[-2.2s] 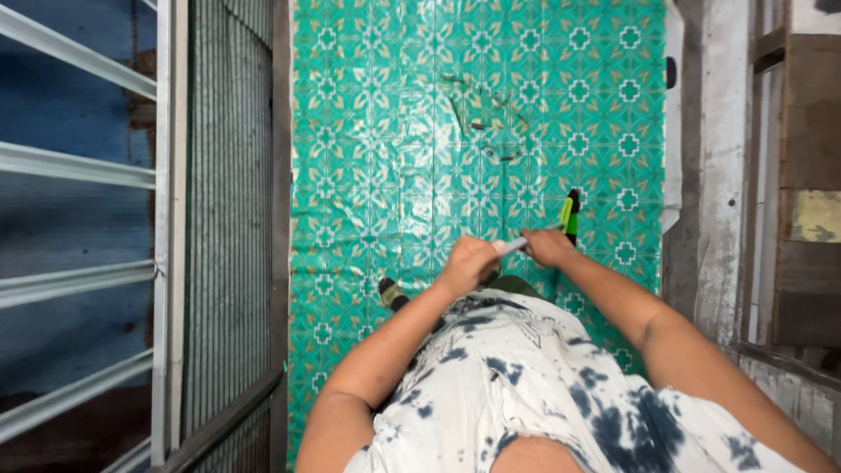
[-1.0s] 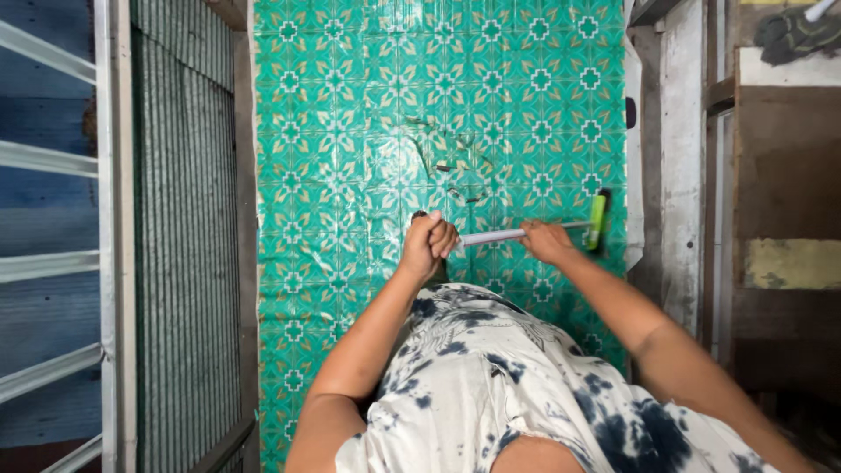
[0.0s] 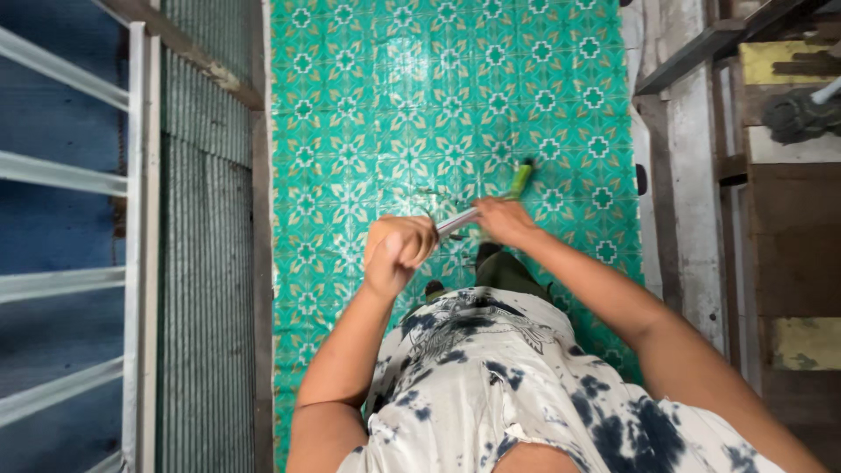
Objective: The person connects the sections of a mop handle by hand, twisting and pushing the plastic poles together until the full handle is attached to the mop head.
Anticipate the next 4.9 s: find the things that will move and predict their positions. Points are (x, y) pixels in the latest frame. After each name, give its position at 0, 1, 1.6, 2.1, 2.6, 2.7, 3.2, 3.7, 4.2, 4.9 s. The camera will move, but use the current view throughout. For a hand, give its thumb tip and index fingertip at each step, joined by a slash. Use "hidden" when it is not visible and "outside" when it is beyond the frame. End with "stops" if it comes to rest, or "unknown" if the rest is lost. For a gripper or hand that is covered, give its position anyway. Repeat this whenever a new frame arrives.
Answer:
broom with gray handle and green head: (467, 217) (525, 81) (533, 24) outside outside outside outside outside outside outside
left hand: (392, 235)/(395, 264) (544, 1)/(521, 61) outside outside outside outside outside outside outside outside
right hand: (475, 218)/(475, 204) (508, 128)/(504, 118) (532, 73)/(537, 67) (422, 1)/outside outside outside outside outside outside outside

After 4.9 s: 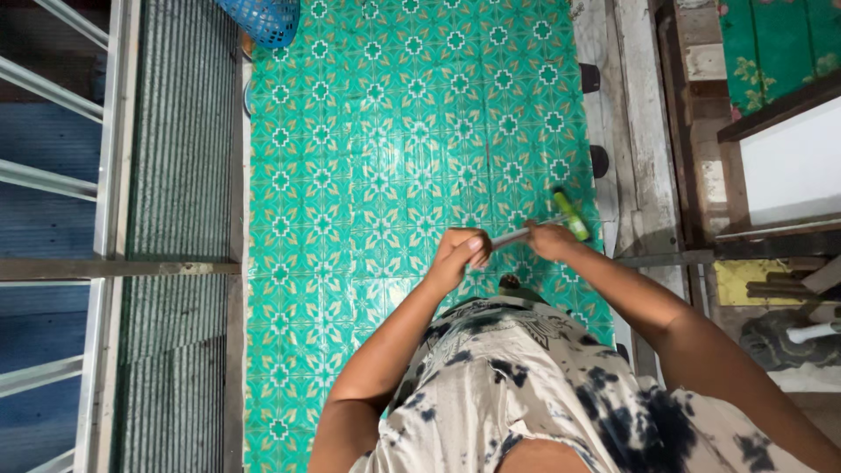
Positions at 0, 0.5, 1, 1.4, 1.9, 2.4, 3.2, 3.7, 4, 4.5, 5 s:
broom with gray handle and green head: (518, 235) (436, 259) (376, 292) (497, 257) (444, 274) (333, 318) (450, 207) (444, 153) (456, 122) (412, 75) (360, 54)
left hand: (476, 238)/(470, 265) (397, 250)/(395, 285) (282, 353)/(319, 353) (429, 243)/(440, 277) (387, 261)/(398, 302) (207, 426)/(256, 416) (393, 186)/(395, 225) (377, 84)/(389, 134) (372, 38)/(381, 89) (351, 28)/(348, 66) outside/(270, 25)
right hand: (523, 239)/(528, 225) (439, 266)/(446, 255) (392, 298)/(398, 281) (501, 268)/(514, 254) (451, 280)/(454, 268) (367, 307)/(360, 298) (464, 221)/(469, 212) (451, 188)/(454, 183) (471, 163)/(475, 159) (422, 105)/(431, 95) (387, 97)/(395, 92)

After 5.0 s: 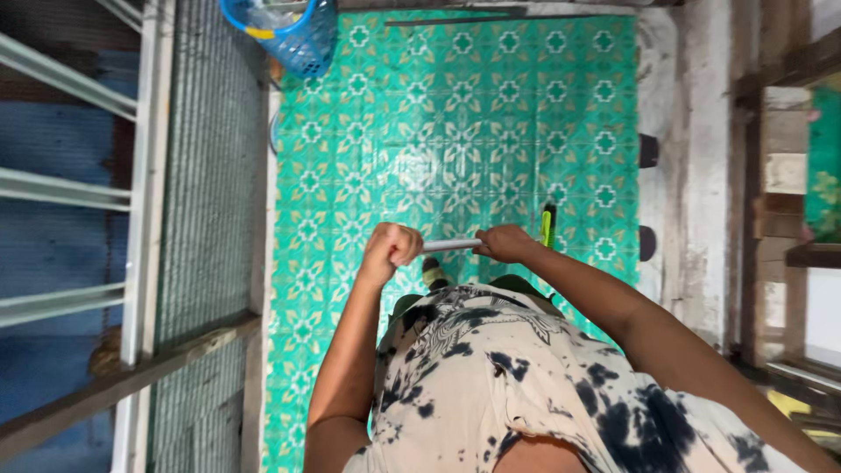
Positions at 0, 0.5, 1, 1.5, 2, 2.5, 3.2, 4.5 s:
broom with gray handle and green head: (468, 243) (564, 200) (617, 159) (614, 199) (654, 190) (718, 56) (637, 134) (625, 141)
left hand: (391, 225)/(391, 258) (541, 208)/(518, 237) (631, 168)/(615, 202) (621, 229)/(621, 264) (705, 246)/(679, 267) (710, 99)/(709, 133) (752, 124)/(718, 162) (648, 145)/(652, 179)
right hand: (475, 253)/(481, 240) (562, 206)/(565, 196) (596, 170)/(594, 161) (594, 213)/(582, 189) (622, 202)/(616, 188) (644, 112)/(631, 92) (591, 164)/(575, 153) (602, 156)/(592, 144)

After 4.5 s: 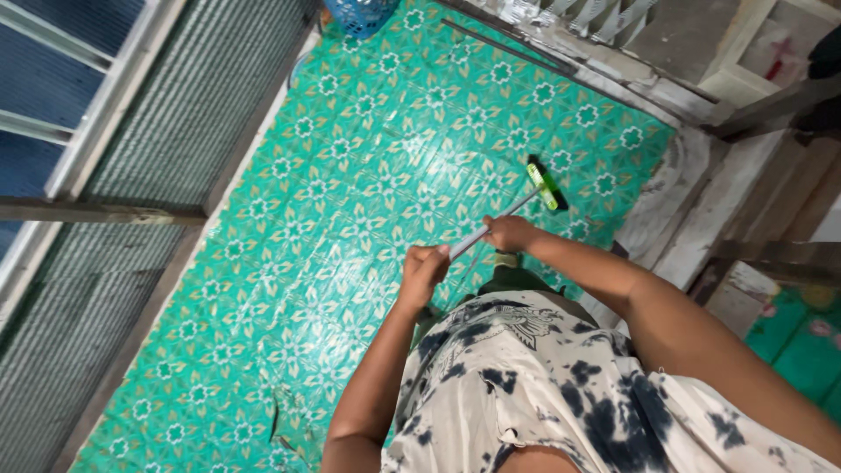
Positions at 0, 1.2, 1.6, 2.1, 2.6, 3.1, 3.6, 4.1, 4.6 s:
broom with gray handle and green head: (478, 235) (503, 218) (418, 263) (387, 307) (501, 232) (401, 290) (437, 276) (488, 242) (381, 318)
left hand: (443, 247)/(435, 278) (449, 226)/(443, 258) (347, 293)/(353, 318) (277, 437)/(311, 415) (439, 248)/(445, 278) (312, 366)/(345, 364) (330, 349)/(363, 349) (442, 255)/(449, 286) (279, 432)/(326, 409)
right hand: (482, 239)/(485, 224) (509, 225)/(520, 210) (430, 265)/(434, 251) (406, 303)/(407, 289) (503, 241)/(506, 216) (412, 289)/(415, 275) (452, 273)/(457, 261) (492, 243)/(493, 228) (395, 307)/(395, 298)

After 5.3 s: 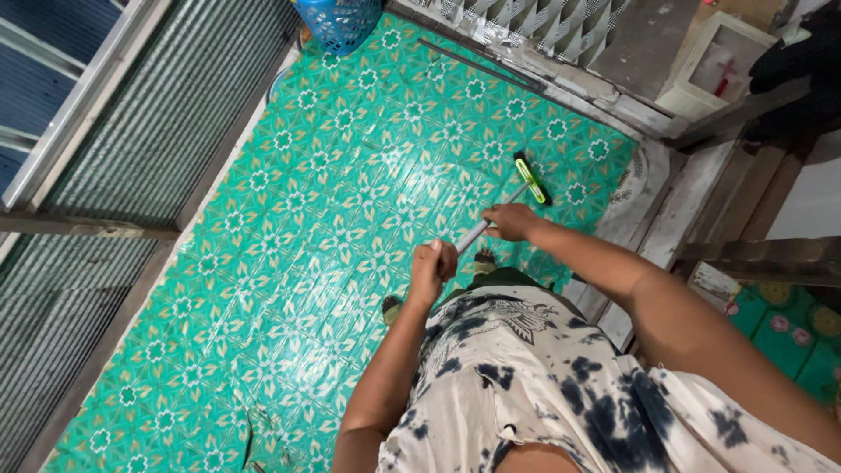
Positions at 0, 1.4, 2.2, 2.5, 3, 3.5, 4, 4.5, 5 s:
broom with gray handle and green head: (478, 229) (377, 270) (314, 321) (367, 227) (393, 144) (414, 80) (351, 154) (214, 251) (244, 182)
left hand: (433, 237)/(439, 273) (302, 307)/(315, 338) (165, 447)/(221, 423) (307, 287)/(320, 307) (378, 170)/(366, 196) (426, 94)/(408, 120) (332, 173)/(325, 202) (62, 312)/(123, 320) (183, 220)/(172, 214)
right hand: (486, 233)/(484, 219) (397, 263)/(396, 247) (357, 305)/(357, 294) (399, 218)/(394, 208) (408, 174)/(403, 164) (426, 106)/(420, 87) (365, 174)/(359, 162) (275, 257)/(272, 252) (294, 182)/(291, 176)

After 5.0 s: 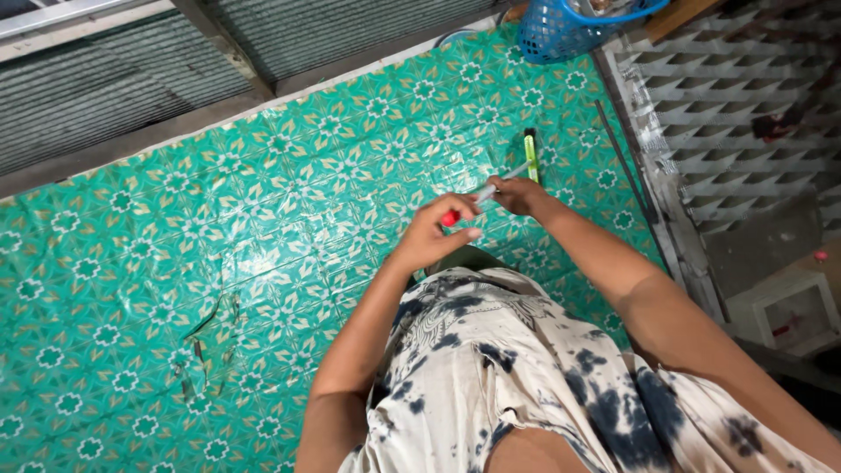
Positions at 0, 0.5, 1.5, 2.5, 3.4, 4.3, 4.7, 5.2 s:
broom with gray handle and green head: (486, 193) (475, 175) (209, 203) (444, 356) (239, 326) (461, 423) (430, 432) (508, 385)
left hand: (477, 234)/(469, 220) (473, 194)/(453, 199) (138, 208)/(106, 215) (415, 337)/(402, 352) (104, 329)/(107, 341) (415, 472)/(401, 464) outside (465, 444)/(445, 429)
right hand: (487, 198)/(486, 189) (474, 189)/(472, 179) (244, 218)/(255, 208) (447, 352)/(463, 347) (265, 320)/(288, 309) (450, 408)/(479, 388) (427, 404)/(437, 392) (496, 370)/(511, 356)

